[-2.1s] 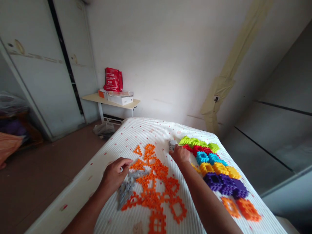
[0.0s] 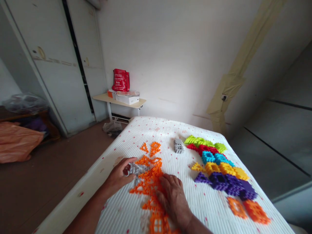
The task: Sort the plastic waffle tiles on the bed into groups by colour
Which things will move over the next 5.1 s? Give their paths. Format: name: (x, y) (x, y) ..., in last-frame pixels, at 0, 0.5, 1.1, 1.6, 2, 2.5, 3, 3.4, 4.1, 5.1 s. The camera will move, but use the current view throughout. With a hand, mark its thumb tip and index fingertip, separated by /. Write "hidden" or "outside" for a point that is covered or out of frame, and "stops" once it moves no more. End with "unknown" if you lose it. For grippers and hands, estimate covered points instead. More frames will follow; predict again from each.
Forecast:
bunch of grey triangular tiles: (130, 170) (145, 171) (147, 171) (142, 177) stops
pile of orange tiles: (154, 192) (160, 197) stops
orange square frame tile: hidden hidden hidden (157, 159) (162, 159) (212, 220) (215, 211) (213, 211) (215, 205) (222, 201)
left hand: (133, 175)/(137, 161) (144, 175)/(147, 164) (147, 170)/(148, 157) (141, 164)/(138, 150) (137, 159)/(132, 148) stops
right hand: (162, 191)/(160, 180) (176, 176)/(171, 175) (165, 167)/(166, 161) (156, 165)/(161, 159) (161, 166)/(164, 155) (217, 222)/(215, 226) (222, 209)/(222, 201) (213, 219)/(219, 218) (215, 209)/(219, 211) (224, 207)/(220, 209)

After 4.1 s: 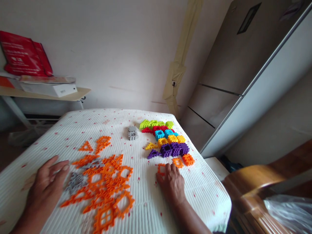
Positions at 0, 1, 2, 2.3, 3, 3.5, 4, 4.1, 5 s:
orange square frame tile: (162, 170) (167, 164) (166, 165) (166, 165) (166, 165) hidden hidden hidden hidden
orange square frame tile: (125, 174) (125, 174) (130, 173) (168, 163) (167, 163) stops
orange square window tile: hidden hidden hidden hidden hidden hidden (115, 167) (115, 167) (141, 179)
left hand: (69, 165)/(58, 156) (69, 165)/(59, 156) (67, 165)/(59, 157) (69, 166)/(62, 157) (68, 166)/(61, 157) (76, 172)/(80, 167) (87, 176)/(97, 167) (87, 176)/(96, 167) (82, 175)/(89, 167)
right hand: (162, 173)/(165, 173) (168, 168)/(166, 171) (134, 180)/(135, 172) (167, 168)/(168, 164) (168, 167)/(170, 165) (127, 167)/(123, 164) (114, 170)/(113, 159) (113, 171)/(112, 160) (136, 169)/(141, 184)

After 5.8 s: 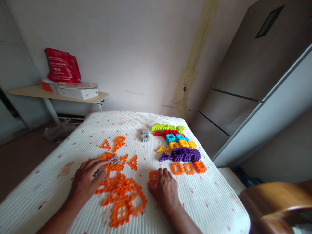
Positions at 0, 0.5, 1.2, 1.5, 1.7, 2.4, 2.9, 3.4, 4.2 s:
orange square window tile: (154, 177) (165, 177) (190, 168) stops
orange triangular tile: hidden hidden hidden hidden hidden hidden hidden (136, 172) (152, 175)
left hand: (105, 169)/(108, 164) (105, 169)/(108, 163) (105, 169)/(107, 163) (105, 169)/(107, 164) (104, 169)/(109, 164) (107, 171)/(111, 165) (105, 168)/(109, 165) (129, 168)/(131, 157) (136, 176)/(141, 165)
right hand: (156, 181)/(157, 177) (170, 183)/(170, 174) (190, 171)/(192, 167) (189, 170)/(191, 167) (186, 169)/(187, 168) (134, 172)/(133, 177) (138, 177)/(136, 180) (144, 177)/(139, 173) (160, 178)/(155, 178)

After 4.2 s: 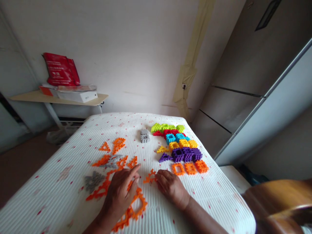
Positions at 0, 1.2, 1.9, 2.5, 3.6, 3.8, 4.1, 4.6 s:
orange triangular tile: (150, 177) (165, 170) (165, 170) (165, 170) hidden hidden hidden hidden
orange triangular tile: (133, 162) (132, 167) (132, 166) (136, 171) (161, 170) (161, 170) (160, 171) (158, 172)
left hand: (135, 178)/(140, 167) (117, 176)/(126, 169) (123, 175)/(127, 171) (129, 176)/(131, 176) (133, 180)/(136, 172) (133, 180)/(137, 173) (133, 180)/(137, 174) (120, 169)/(120, 168)
right hand: (160, 179)/(155, 180) (133, 174)/(130, 165) (136, 162)/(135, 162) (139, 175)/(137, 167) (169, 171)/(164, 171) (168, 171)/(163, 171) (167, 171)/(163, 171) (163, 171)/(158, 169)

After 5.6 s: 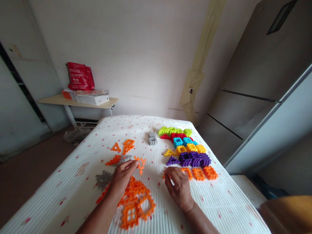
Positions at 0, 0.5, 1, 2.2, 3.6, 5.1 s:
orange triangular tile: (140, 164) (147, 168) (153, 174) (169, 172) (170, 172) (172, 172)
orange square window tile: (129, 144) (129, 144) (129, 144) (129, 144) (129, 144) (158, 167)
left hand: (138, 162)/(138, 165) (146, 170)/(146, 175) (147, 175)/(146, 176) (163, 177)/(163, 178) (161, 175)/(161, 176) (150, 165)/(153, 168)
right hand: (168, 175)/(164, 176) (152, 176)/(151, 171) (161, 178)/(155, 176) (180, 175)/(174, 173) (181, 174)/(175, 172) (168, 180)/(168, 166)

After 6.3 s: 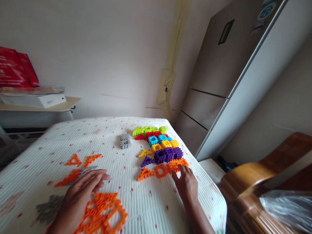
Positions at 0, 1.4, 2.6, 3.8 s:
orange triangular tile: (92, 160) (92, 160) (114, 166) (121, 185)
right hand: (175, 170)/(177, 167) (185, 164)/(188, 160) (142, 182)/(137, 178) (126, 193)/(123, 183)

